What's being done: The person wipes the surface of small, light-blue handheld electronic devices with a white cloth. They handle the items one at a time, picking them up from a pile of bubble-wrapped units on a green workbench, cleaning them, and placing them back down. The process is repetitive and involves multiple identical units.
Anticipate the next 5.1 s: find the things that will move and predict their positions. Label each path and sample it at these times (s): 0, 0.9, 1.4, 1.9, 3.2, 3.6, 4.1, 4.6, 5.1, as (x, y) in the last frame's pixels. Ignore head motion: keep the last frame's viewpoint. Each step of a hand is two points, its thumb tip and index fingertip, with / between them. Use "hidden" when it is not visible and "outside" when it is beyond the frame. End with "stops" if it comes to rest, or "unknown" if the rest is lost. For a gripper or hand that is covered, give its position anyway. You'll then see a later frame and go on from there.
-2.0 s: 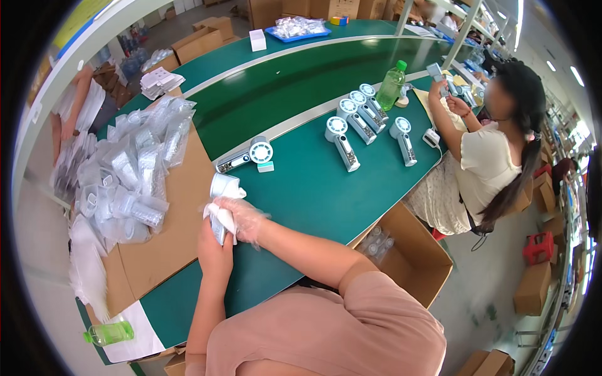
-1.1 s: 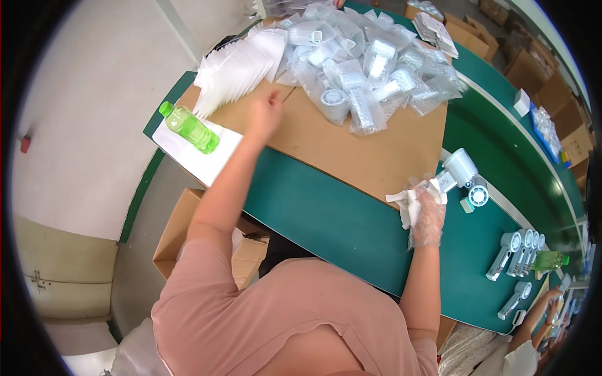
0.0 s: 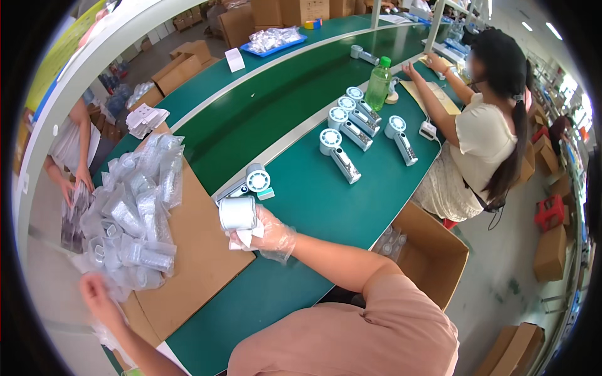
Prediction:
white cloth: (245, 237) (255, 242) (267, 268) (258, 275) (225, 278) (233, 283) (261, 232) (331, 180) (327, 173)
light-blue handheld fan: (239, 217) (236, 218) (239, 253) (228, 249) (197, 262) (199, 253) (227, 222) (170, 177) (170, 177)
bubble-wrap bag: (105, 305) (186, 240) (187, 242) (189, 221) (211, 265) (205, 265) (220, 215) (170, 174) (170, 174)
left hand: (96, 274)/(99, 278) (217, 255)/(214, 258) (211, 248)/(214, 251) (237, 259)/(233, 255) (189, 267)/(190, 260) (189, 263)/(189, 266) (173, 196)/(173, 199) (146, 197)/(138, 189) (248, 247)/(244, 241)
right hand: (236, 239)/(229, 220) (247, 240)/(242, 223) (246, 260)/(251, 258) (238, 260)/(240, 259) (238, 276)/(234, 268) (243, 278)/(229, 266) (250, 223)/(239, 199) (353, 159)/(343, 148) (334, 164)/(335, 158)

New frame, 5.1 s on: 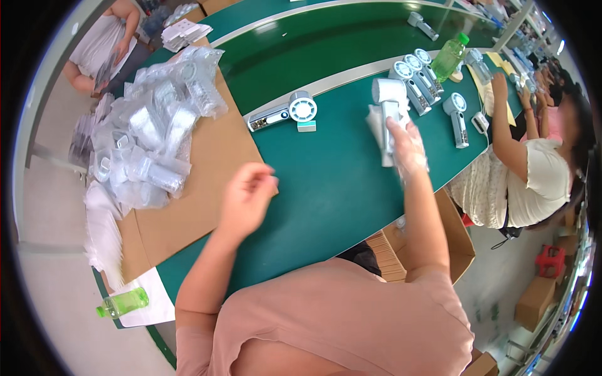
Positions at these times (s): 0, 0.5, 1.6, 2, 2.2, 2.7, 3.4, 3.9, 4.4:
white cloth: (378, 124) (322, 129) (259, 164) (258, 173) (256, 185) (268, 188) (303, 185) (295, 188) (299, 183)
light-blue handheld fan: (389, 115) (257, 183) (244, 201) (245, 201) (247, 203) (273, 159) (322, 132) (306, 143) (326, 159)
bubble-wrap bag: hidden hidden hidden hidden hidden hidden hidden (98, 246) (183, 199)
left hand: (274, 179)/(271, 172) (263, 205)/(265, 197) (248, 220)/(231, 204) (249, 219)/(234, 205) (256, 220)/(238, 205) (284, 201)/(276, 183) (139, 219)/(138, 216) (98, 219)/(95, 218) (231, 194)/(223, 190)
right hand: (390, 117)/(390, 111) (336, 131)/(316, 123) (243, 193)/(238, 178) (244, 189)/(240, 179) (248, 170)/(241, 166) (272, 170)/(267, 160) (299, 181)/(303, 164) (289, 188)/(300, 165) (304, 180)/(313, 147)

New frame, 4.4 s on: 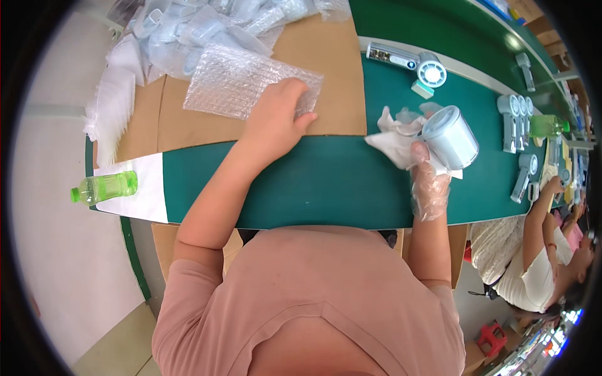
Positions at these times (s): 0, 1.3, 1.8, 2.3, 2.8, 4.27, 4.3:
white cloth: (400, 143) (365, 157) (340, 146) (360, 191) (414, 157) (425, 150) (425, 150)
light-blue handheld fan: (444, 141) (356, 96) (340, 83) (353, 114) (295, 16) outside outside
bubble-wrap bag: (246, 85) (344, 34) (334, 50) (340, 111) (291, 10) outside outside
left hand: (311, 108)/(303, 98) (362, 133)/(364, 124) (331, 110)/(331, 99) (328, 112)/(328, 113) outside (315, 1)/outside (315, 1)/outside
right hand: (413, 146)/(430, 118) (370, 120)/(370, 125) (361, 110)/(338, 111) (350, 179)/(354, 157) (434, 121)/(441, 102) (438, 146)/(435, 131) (437, 145)/(434, 130)

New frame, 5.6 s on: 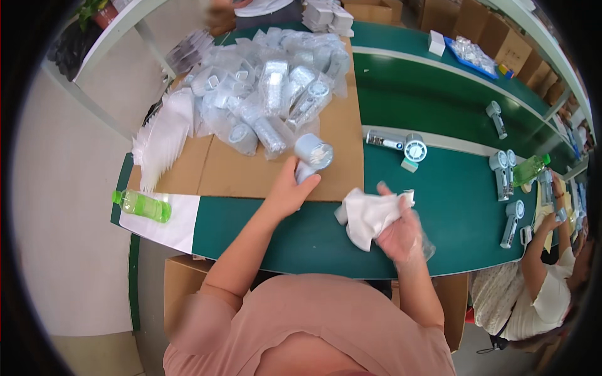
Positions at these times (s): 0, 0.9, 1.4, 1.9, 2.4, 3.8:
white cloth: (369, 215) (367, 199) (366, 215) (348, 220) (355, 219) (322, 174)
light-blue handheld fan: (309, 162) (323, 172) (323, 172) (323, 172) (323, 172) (311, 189)
left hand: (316, 176)/(308, 160) (369, 263)/(385, 251) (343, 213)/(342, 202) (337, 208)/(338, 205) (331, 221)/(329, 213) (310, 207)/(301, 189)
right hand: (406, 195)/(379, 186) (418, 193)/(376, 173) (414, 194)/(366, 182) (367, 216)/(367, 202) (383, 232)/(384, 224) (326, 169)/(339, 145)

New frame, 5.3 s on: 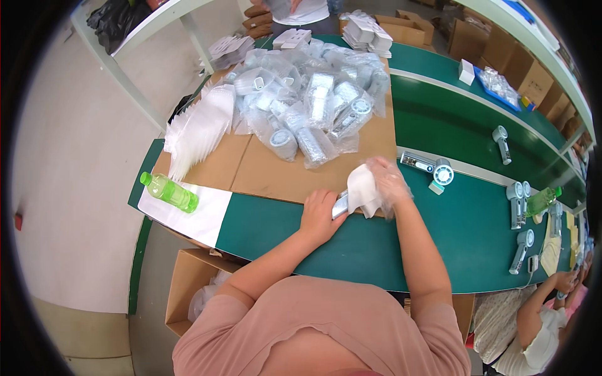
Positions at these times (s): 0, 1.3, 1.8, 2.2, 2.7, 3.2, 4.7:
white cloth: (364, 189) (397, 183) (385, 182) (387, 184) (383, 186) (417, 207) (380, 228)
light-blue handheld fan: (350, 199) (406, 180) (405, 153) (404, 151) (402, 154) (423, 168) (374, 188)
bubble-wrap bag: hidden hidden hidden (213, 110) (281, 133) (330, 164) (354, 136)
left hand: (344, 213)/(339, 195) (379, 235)/(376, 214) (244, 141)/(242, 141) (225, 127)/(224, 127) (279, 116)/(272, 115) (358, 199)/(357, 194) (360, 176)/(366, 169)
right hand: (370, 162)/(365, 166) (398, 176)/(390, 169) (379, 179)/(386, 168) (386, 178)/(386, 170) (382, 182)/(383, 170) (419, 201)/(424, 181) (389, 208)/(376, 211)

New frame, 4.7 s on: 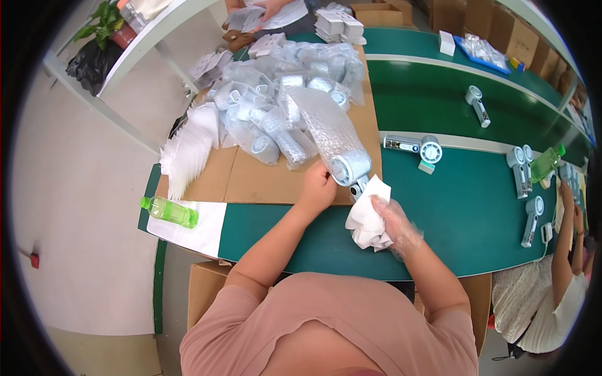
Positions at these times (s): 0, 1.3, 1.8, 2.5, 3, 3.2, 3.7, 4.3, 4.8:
white cloth: (368, 218) (372, 228) (377, 211) (375, 247) (366, 244) (394, 230) (443, 188) (444, 116) (395, 153)
light-blue handheld fan: (355, 179) (362, 180) (370, 165) (373, 191) (365, 211) (338, 152) hidden hidden hidden
bubble-wrap bag: (326, 130) (342, 152) (365, 129) (375, 176) (362, 207) (336, 145) hidden hidden hidden
light-blue handheld fan: (477, 104) (477, 104) (477, 104) (477, 104) (477, 104) (477, 104) (477, 104) (453, 97) (379, 115)
left hand: (339, 169)/(345, 160) (370, 200)/(370, 194) (372, 177)/(371, 169) (363, 167)/(369, 170) (348, 179)/(351, 181) (318, 105)/(319, 106) (256, 109)/(254, 107) (220, 199)/(221, 199) (352, 169)/(362, 161)
right hand: (373, 196)/(362, 201) (369, 198)/(371, 197) (387, 187)/(373, 190) (379, 220)/(381, 209) (390, 240)/(382, 227) (410, 209)/(411, 194) (460, 177)/(459, 170) (447, 107)/(450, 112) (410, 136)/(395, 136)

